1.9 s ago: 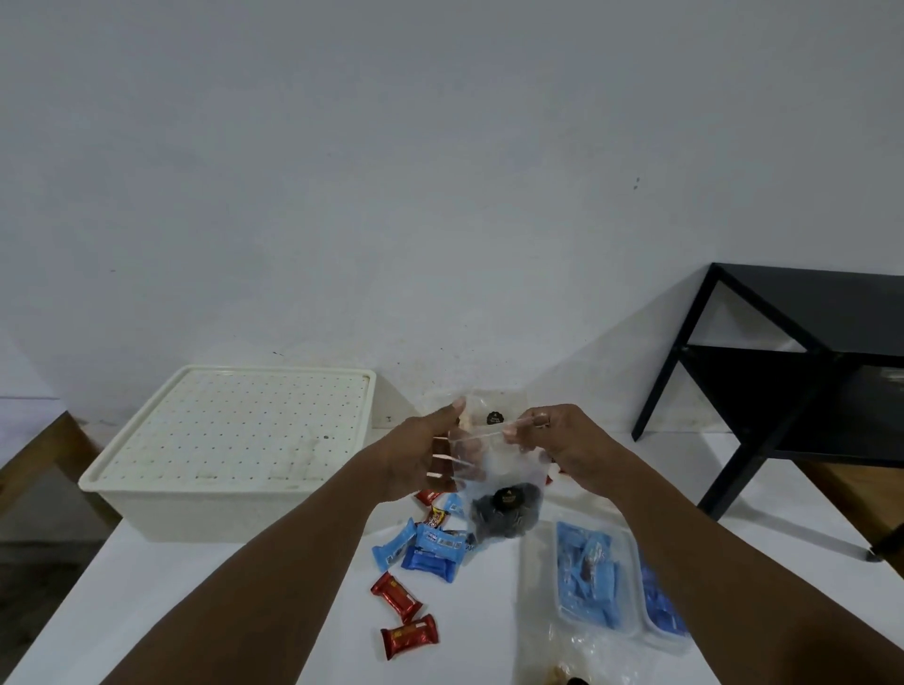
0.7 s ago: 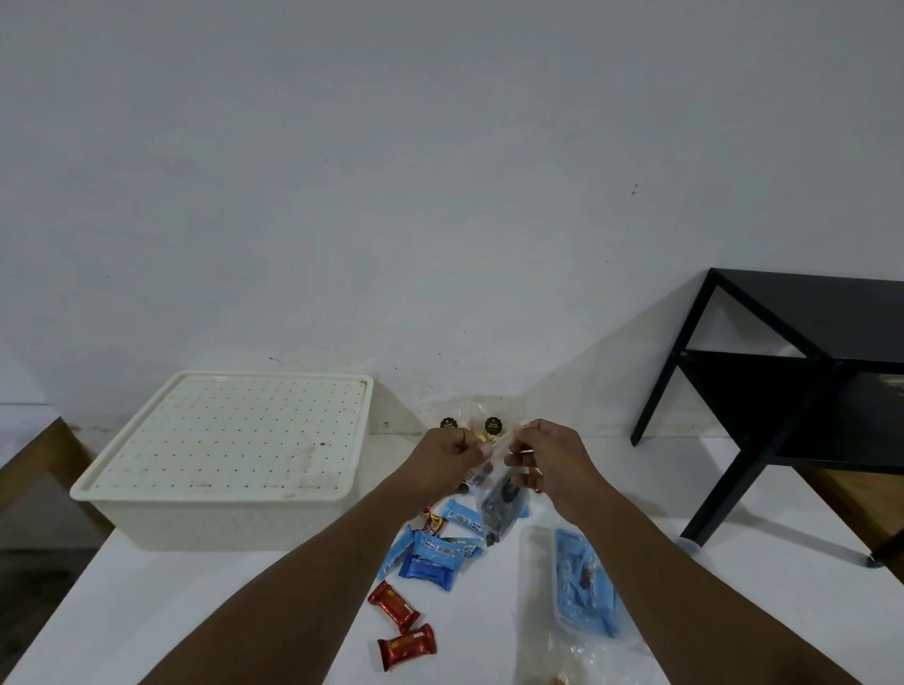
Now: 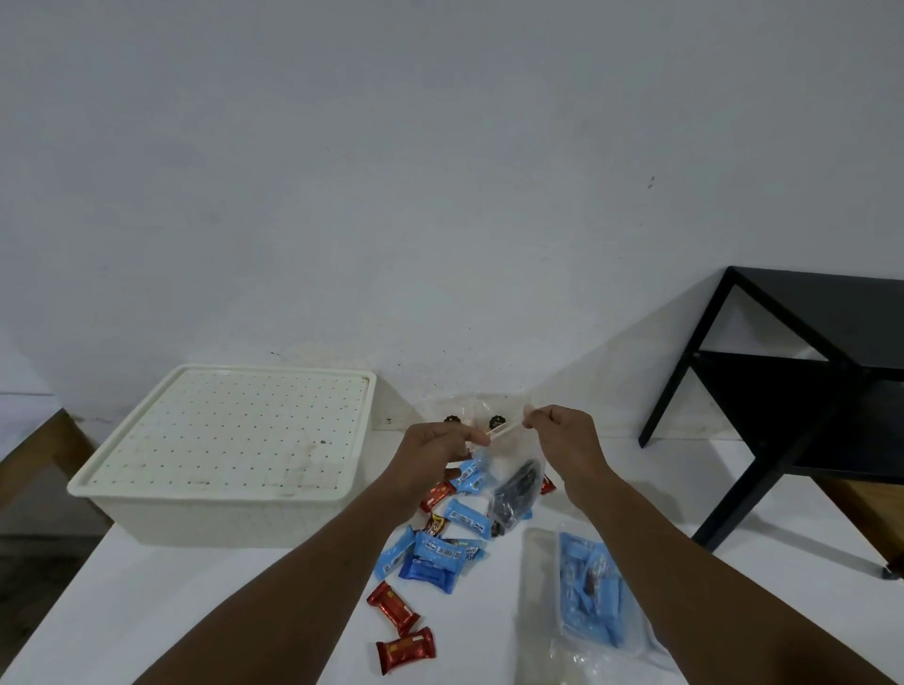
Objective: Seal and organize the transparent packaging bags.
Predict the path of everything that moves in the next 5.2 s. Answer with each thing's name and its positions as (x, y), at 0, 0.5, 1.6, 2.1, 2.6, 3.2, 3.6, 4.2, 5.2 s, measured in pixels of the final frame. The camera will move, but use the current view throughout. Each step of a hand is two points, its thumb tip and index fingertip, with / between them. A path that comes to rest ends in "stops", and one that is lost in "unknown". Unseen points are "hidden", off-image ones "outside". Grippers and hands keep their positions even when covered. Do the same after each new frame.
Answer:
clear bag of dark snacks: (513, 483) (480, 471) (450, 437) stops
clear bag of orange snacks: outside outside outside outside outside outside outside outside (377, 496)
left hand: (465, 446)/(489, 444) (453, 458)/(467, 447) (440, 437)/(441, 426) (517, 574)/(521, 565) outside (604, 671)/(586, 678) (594, 584)/(586, 595) (542, 486)/(537, 497) (451, 425)/(447, 434)
right hand: (532, 409)/(524, 427) (497, 432)/(491, 432) (472, 410)/(470, 402) (556, 551)/(548, 553) outside (647, 672)/(647, 647) (652, 581)/(650, 575) (582, 479)/(585, 491) (473, 427)/(477, 438)

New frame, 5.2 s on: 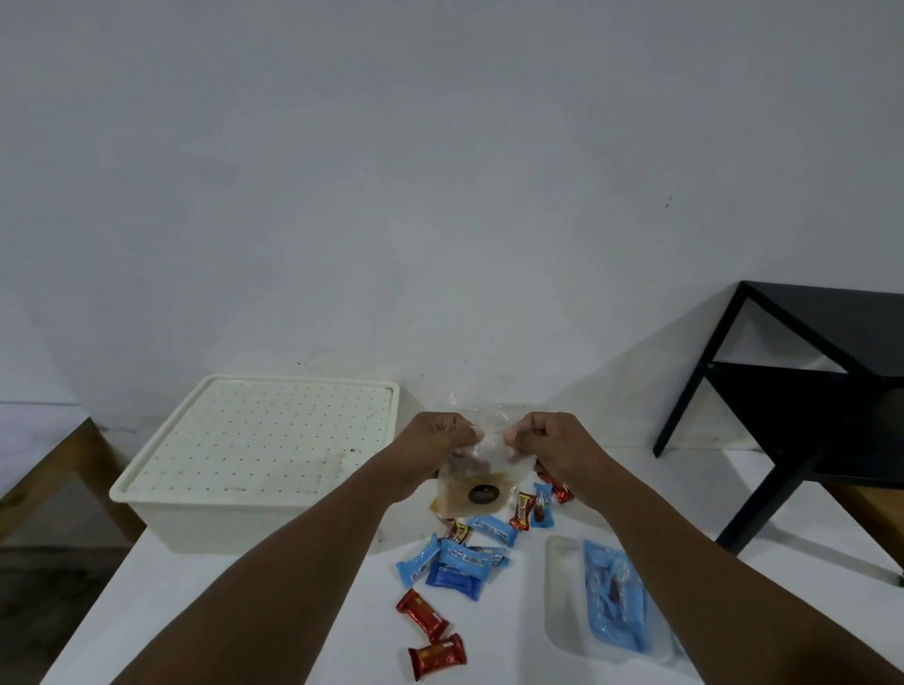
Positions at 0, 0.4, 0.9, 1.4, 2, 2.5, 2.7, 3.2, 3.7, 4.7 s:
clear bag of orange snacks: (475, 487) (462, 495) (476, 504) (493, 512) (515, 475) (521, 444) (529, 427) (525, 444) (532, 450) (527, 454)
left hand: (486, 433)/(480, 442) (469, 430)/(467, 446) (488, 435)/(480, 449) (496, 444)/(486, 452) (477, 435)/(476, 460) (491, 430)/(506, 422) (504, 414)/(517, 406) (509, 432)/(515, 422) (516, 437)/(516, 424) (311, 458)/(313, 440)
right hand: (505, 435)/(510, 445) (494, 432)/(492, 443) (506, 432)/(505, 442) (503, 424)/(500, 428) (542, 424)/(539, 412) (552, 396)/(559, 394) (558, 407)/(545, 397) (545, 427)/(539, 418) (547, 427)/(546, 417) (351, 446)/(346, 435)

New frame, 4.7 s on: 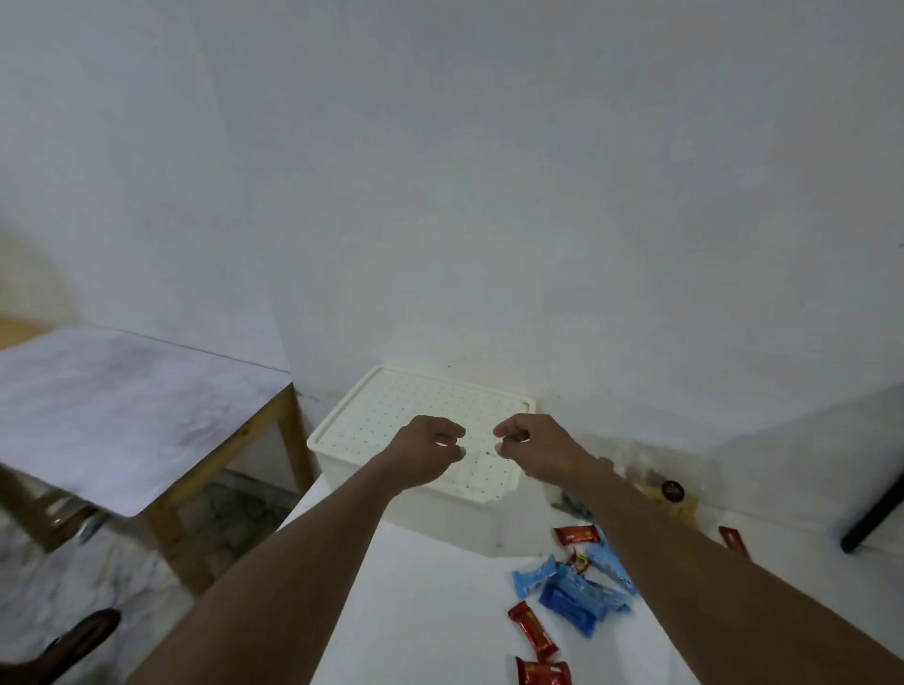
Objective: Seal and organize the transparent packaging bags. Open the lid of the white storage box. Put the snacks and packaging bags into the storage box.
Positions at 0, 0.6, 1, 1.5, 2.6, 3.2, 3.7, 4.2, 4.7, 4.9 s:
clear bag of dark snacks: (571, 500) (571, 500) (571, 500) (571, 500) (571, 500) (571, 500) (571, 500) (589, 493) (586, 475) (556, 434)
clear bag of orange snacks: (668, 499) (668, 499) (668, 499) (668, 499) (668, 499) (668, 499) (668, 499) (663, 507) (652, 484) (618, 442)
white perforated box lid: (424, 425) (437, 440) (447, 444) (429, 439) (399, 684) (409, 679) stops
left hand: (463, 448)/(465, 433) (384, 442)/(383, 428) (376, 434)/(364, 412) (331, 452)/(317, 420) outside/(276, 652) (487, 527)/(491, 509) (594, 505)/(597, 490) (588, 500)/(595, 480) (585, 471)/(587, 452) (555, 428)/(555, 408)
right hand: (498, 445)/(494, 435) (469, 462)/(479, 450) (465, 446)/(479, 434) (448, 469)/(466, 451) outside (562, 549)/(572, 534) (680, 533)/(675, 516) (675, 512)/(666, 492) (670, 488)/(662, 467) (630, 442)/(627, 424)

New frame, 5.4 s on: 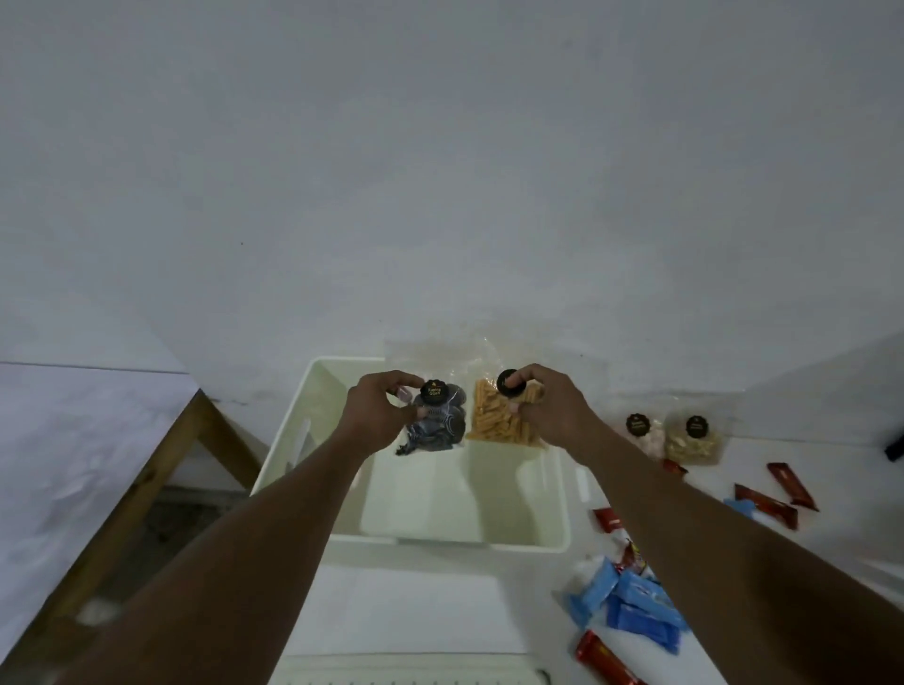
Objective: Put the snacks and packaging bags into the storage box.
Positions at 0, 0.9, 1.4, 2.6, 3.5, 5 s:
clear bag of orange snacks: (503, 407) (489, 428) (495, 418) stops
clear bag of pale pink snacks: (643, 435) (643, 435) (643, 435) (651, 431) (423, 454) (409, 453)
clear bag of nuts: (694, 438) (694, 438) hidden (713, 430) (482, 444) (491, 455)
left hand: (426, 416)/(425, 386) (433, 443)/(432, 423) (608, 430)/(608, 419) (650, 434)/(649, 414) (420, 455)/(418, 434) (791, 576)/(774, 555)
right hand: (514, 408)/(510, 387) (494, 419)/(494, 408) (683, 438)/(674, 432) (725, 435)/(717, 420) (500, 437)/(483, 427) outside

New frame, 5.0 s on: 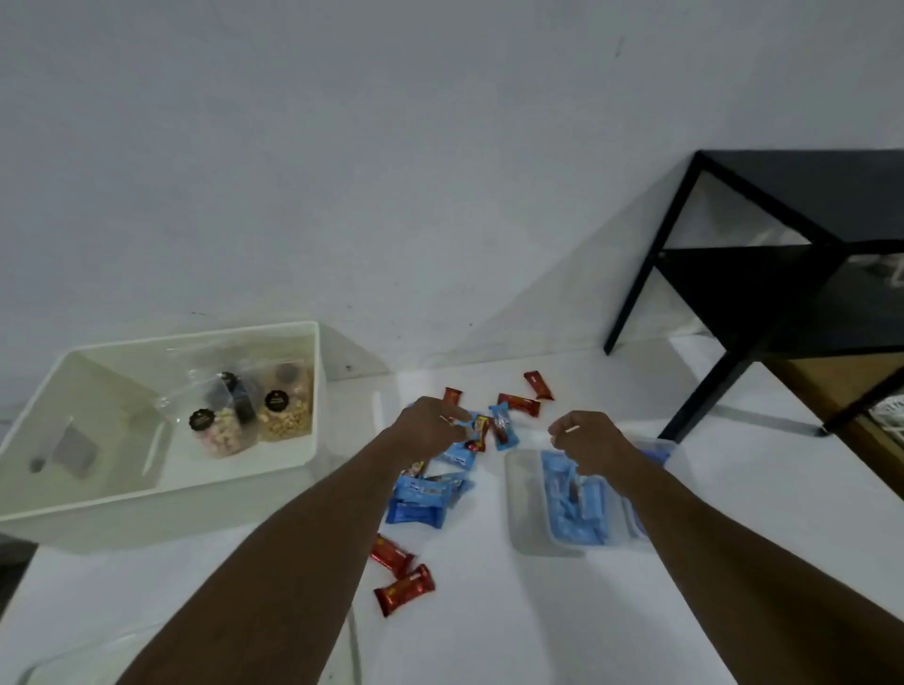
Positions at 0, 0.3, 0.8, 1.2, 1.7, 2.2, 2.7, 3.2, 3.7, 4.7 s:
clear tub of light blue packets: (576, 500) (576, 500) (577, 463) (650, 484) (619, 460) (379, 329) (101, 401) (157, 431) (137, 431) (126, 438)
clear tub of dark blue packets: (651, 466) (651, 466) (651, 466) (651, 466) (640, 502) (379, 386) (80, 463) (138, 482) (134, 484) (165, 459)
left hand: (472, 433)/(468, 423) (548, 489)/(548, 479) (574, 479)/(572, 453) (652, 499)/(646, 474) (624, 478)/(619, 451) (356, 352)/(352, 324) (32, 428)/(38, 399) (117, 454)/(105, 424) (126, 444)/(111, 412) (413, 520)/(402, 469)
right hand: (563, 446)/(554, 442) (612, 486)/(602, 482) (615, 466)/(612, 455) (692, 493)/(692, 480) (648, 459)/(655, 454) (394, 323)/(401, 318) (93, 408)/(101, 392) (146, 437)/(151, 424) (148, 435)/(153, 425) (461, 490)/(458, 455)

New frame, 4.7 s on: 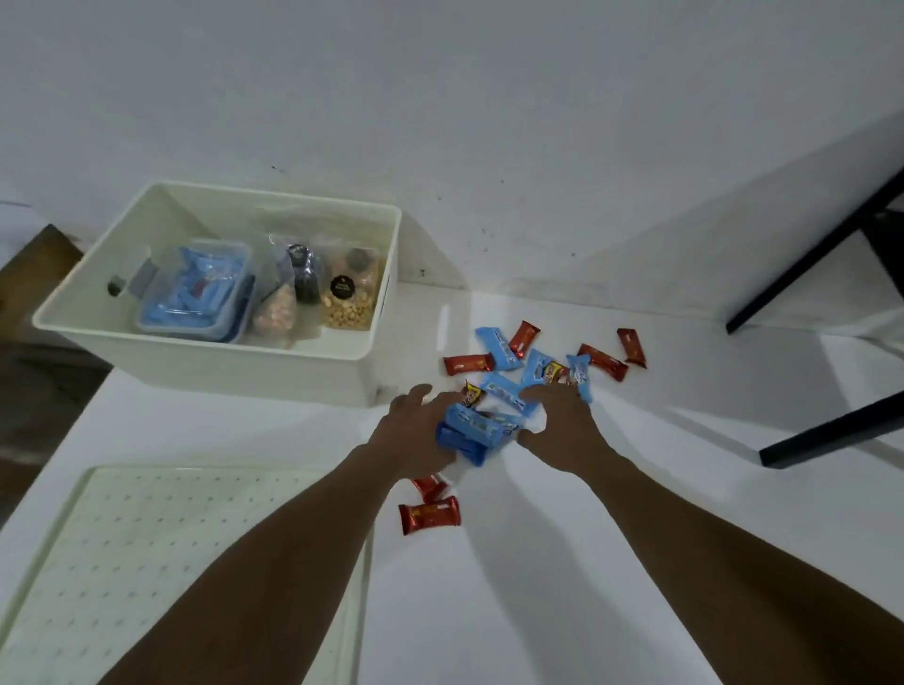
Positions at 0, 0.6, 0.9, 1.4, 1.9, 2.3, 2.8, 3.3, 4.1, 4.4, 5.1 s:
bunch of mostly blue wrapped candies: (473, 427) (465, 432) (469, 429) (418, 294) (302, 306) (315, 340) stops
left hand: (457, 454)/(458, 396) (445, 447)/(451, 411) (446, 442)/(456, 413) (379, 313)/(394, 277) (264, 302)/(276, 274) (309, 305)/(328, 285) (421, 361)/(413, 354) (475, 524)/(450, 448) (526, 394)/(507, 334) (546, 387)/(524, 342) (552, 388)/(541, 326)
right hand: (516, 438)/(523, 399) (490, 432)/(487, 401) (499, 437)/(502, 410) (446, 302)/(449, 279) (318, 301)/(314, 284) (355, 275)/(339, 271) (479, 383)/(479, 373) (522, 416)/(529, 380) (536, 353)/(553, 310) (569, 359)/(576, 330) (568, 380)/(571, 353)

